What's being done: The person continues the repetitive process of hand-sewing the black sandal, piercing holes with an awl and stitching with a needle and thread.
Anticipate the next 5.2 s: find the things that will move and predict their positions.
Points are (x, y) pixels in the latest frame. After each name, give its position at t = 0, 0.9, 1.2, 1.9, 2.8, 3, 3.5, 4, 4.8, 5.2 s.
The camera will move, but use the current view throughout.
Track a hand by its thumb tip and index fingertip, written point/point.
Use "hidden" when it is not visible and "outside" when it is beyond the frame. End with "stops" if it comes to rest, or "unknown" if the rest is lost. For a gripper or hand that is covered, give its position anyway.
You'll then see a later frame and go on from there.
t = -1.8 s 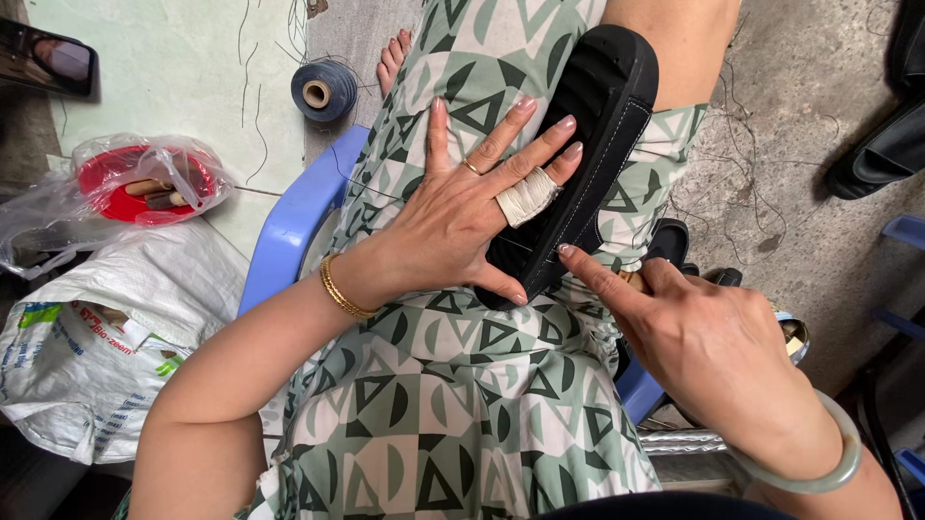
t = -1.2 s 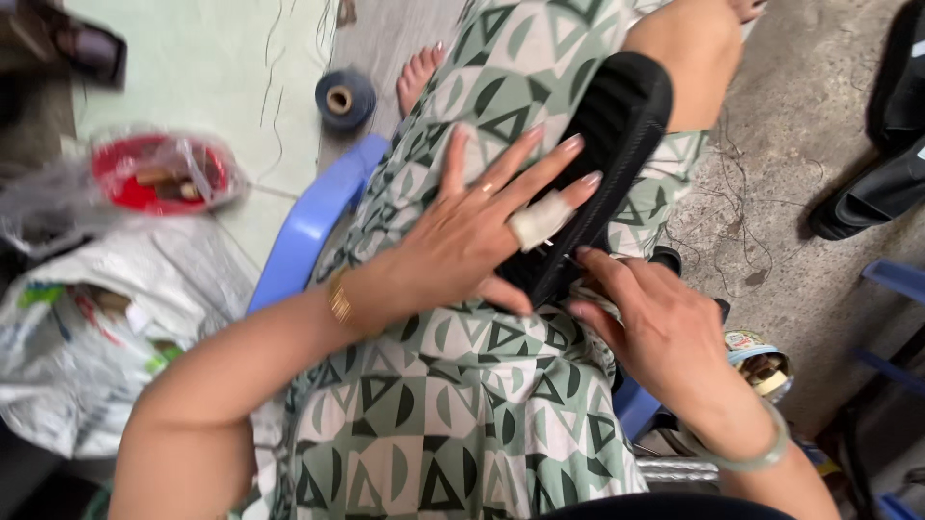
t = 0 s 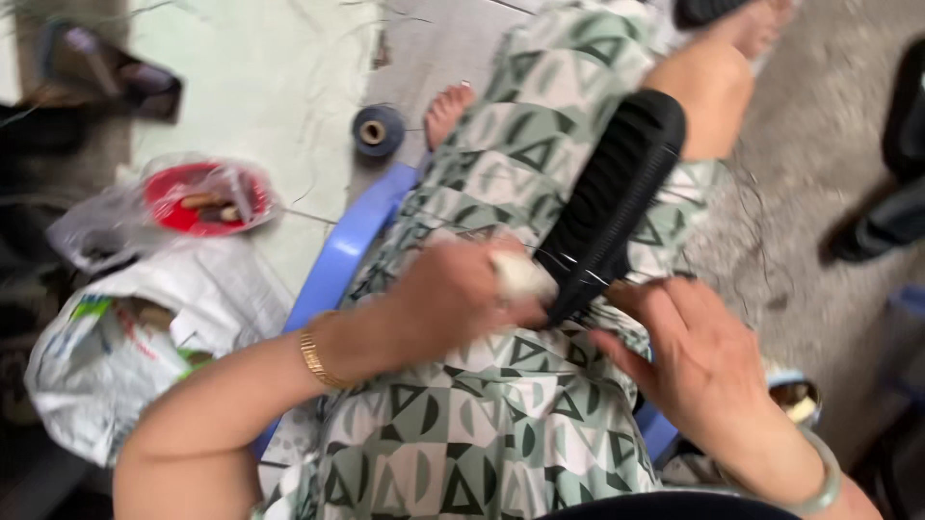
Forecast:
wooden-handled awl: (614, 292) (751, 330) hidden hidden (701, 280) (663, 300) (652, 290) (659, 294) (621, 285) (624, 282)
strand of sewing thread: (575, 270) (615, 281) (590, 271) (548, 259) (596, 269) (560, 248) (560, 248) (560, 248) (580, 249) (595, 242)
left hand: (548, 326)/(521, 305) (551, 292)/(565, 225) (484, 193)/(489, 157) (524, 318)/(511, 242) outside/(476, 26) (406, 67)/(377, 22) (548, 319)/(612, 177) (555, 317)/(618, 183) (555, 351)/(543, 339) (568, 326)/(540, 318)
right hand: (599, 340)/(620, 302) (728, 365)/(705, 295) (705, 372)/(677, 378) (752, 273)/(750, 273) (671, 284)/(682, 263) (652, 322)/(634, 274) (630, 319)/(609, 270) (643, 326)/(612, 269) (612, 297)/(623, 248) (605, 294)/(620, 243)

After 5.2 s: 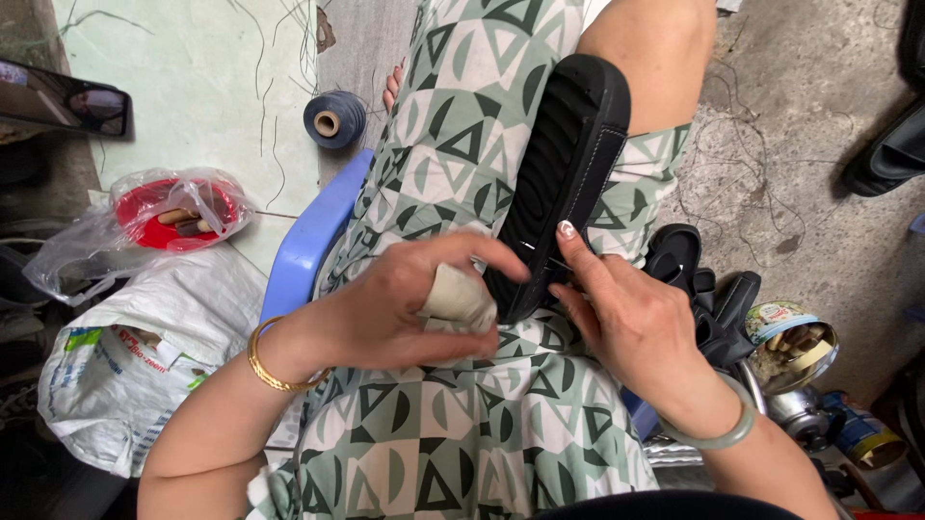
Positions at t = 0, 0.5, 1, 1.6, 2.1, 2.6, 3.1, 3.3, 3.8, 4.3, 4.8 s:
black slide sandal: (564, 185) (560, 182) (562, 183) (545, 195) (559, 187) (559, 187) (559, 187) (559, 187) (567, 174) (559, 162) (586, 150)
wooden-handled awl: (578, 277) (579, 274) (605, 287) (640, 304) (694, 308) (753, 313) (816, 319) (623, 264) (627, 263) (612, 254) (599, 246)
strand of sewing thread: (526, 253) (524, 247) (555, 268) (510, 280) (518, 240) (499, 227) (511, 230) (516, 231) (516, 231) (507, 240) (496, 251)
left hand: (496, 352)/(470, 344) (513, 266)/(529, 209) (533, 313)/(481, 280) (464, 279)/(432, 312) (449, 258)/(408, 271) outside (255, 67)/(239, 53) (506, 272)/(523, 135) (528, 314)/(559, 153) (536, 300)/(564, 145) (510, 357)/(511, 341)
right hand: (562, 291)/(568, 238) (573, 292)/(564, 233) (679, 357)/(666, 297) (597, 307)/(593, 309) (712, 241)/(720, 231) (696, 303)/(696, 313) (779, 285)/(789, 255) (620, 290)/(585, 245) (610, 292)/(578, 239) (571, 259)/(576, 229) (596, 273)/(598, 204)

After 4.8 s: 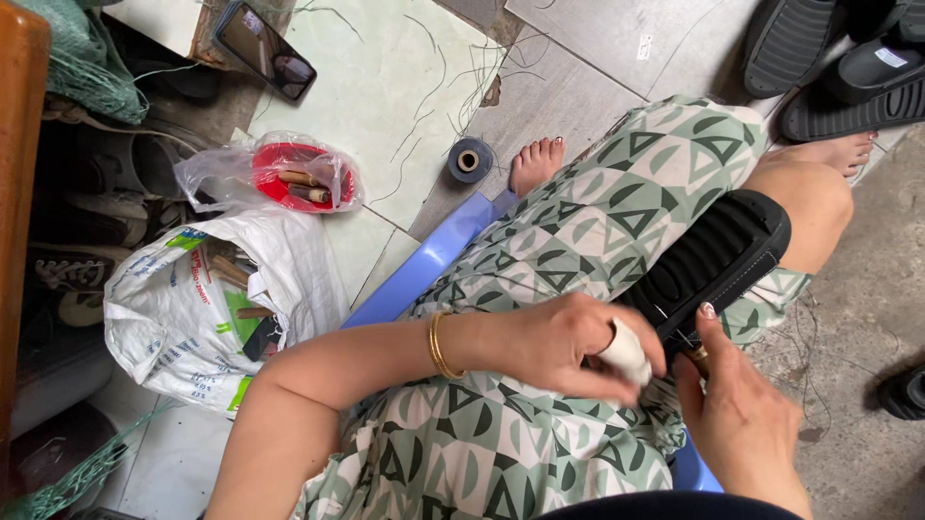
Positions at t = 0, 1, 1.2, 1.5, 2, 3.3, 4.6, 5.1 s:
wooden-handled awl: (697, 354) (718, 449) (724, 478) (751, 382) hidden (740, 373) (703, 342) (723, 444)
strand of sewing thread: (662, 315) (702, 341) (693, 339) (696, 339) (706, 334) (653, 305) (667, 306) (682, 336)
left hand: (634, 407)/(638, 394) (646, 339)/(685, 280) (637, 314)/(651, 288) (614, 286)/(601, 272) (578, 144)/(582, 166) (622, 371)/(729, 256) (637, 317)/(655, 303) (624, 271)/(645, 267)
right hand: (684, 376)/(708, 318) (781, 452)/(772, 372) (724, 493)/(734, 506) (726, 379)/(724, 374) (845, 388)/(863, 358) (715, 394)/(701, 332) (691, 353)/(712, 312) (750, 473)/(738, 447)

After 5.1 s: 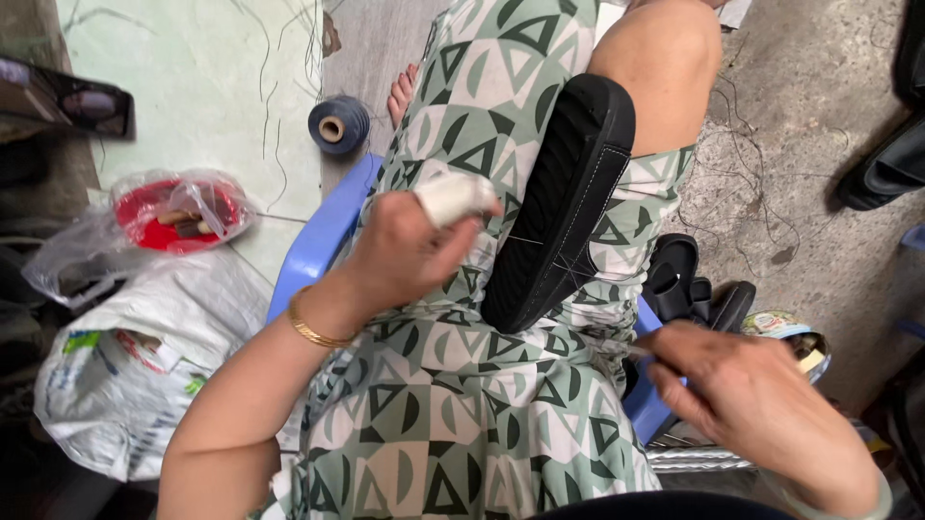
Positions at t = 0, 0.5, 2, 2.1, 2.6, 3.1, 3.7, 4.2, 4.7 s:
wooden-handled awl: (643, 351) (614, 272) (621, 268) (624, 266) (612, 264) (615, 256) (647, 270) (661, 255) (630, 270)
strand of sewing thread: (564, 264) (546, 246) (528, 234) (528, 234) (528, 234) (515, 236) (589, 247) (570, 243) (569, 243)
left hand: (473, 224)/(491, 211) (536, 283)/(530, 218) (531, 317)/(573, 150) (534, 316)/(576, 149) (552, 304)/(585, 151) (511, 272)/(503, 232) (551, 283)/(548, 193) (506, 285)/(461, 281) (469, 228)/(448, 233)
right hand: (673, 373)/(659, 349) (580, 296)/(583, 287) (621, 296)/(590, 245) (618, 298)/(587, 247) (622, 298)/(604, 234) (602, 275)/(622, 212) (648, 296)/(638, 218) (625, 270)/(630, 264) (599, 268)/(600, 256)

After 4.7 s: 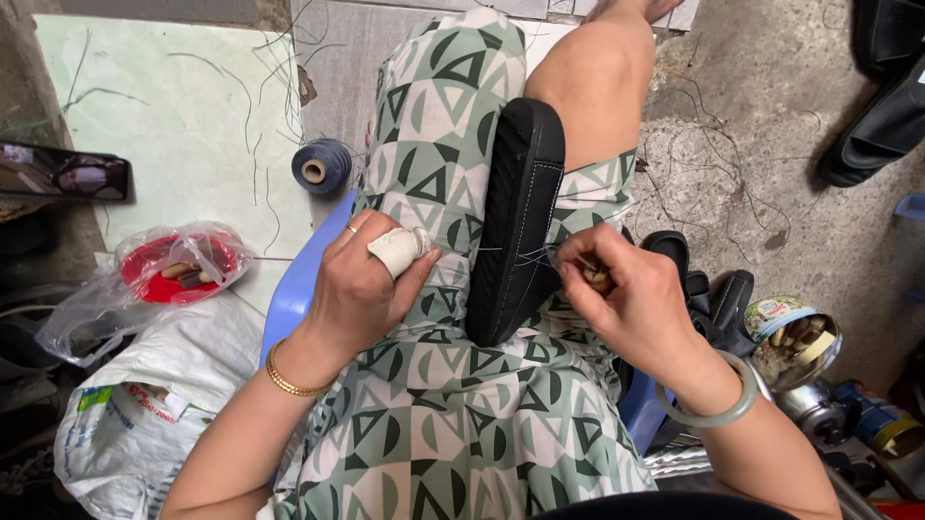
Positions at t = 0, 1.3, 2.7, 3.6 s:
wooden-handled awl: (596, 274) (764, 239) (565, 264) hidden
strand of sewing thread: (532, 256) (514, 253) (484, 250) (532, 253)
left hand: (436, 253)/(417, 259) (312, 99)/(313, 120) (491, 277)/(479, 187) (518, 306)/(465, 285)
right hand: (567, 276)/(565, 265) (741, 244)/(770, 239) (559, 286)/(563, 234) (644, 343)/(641, 319)

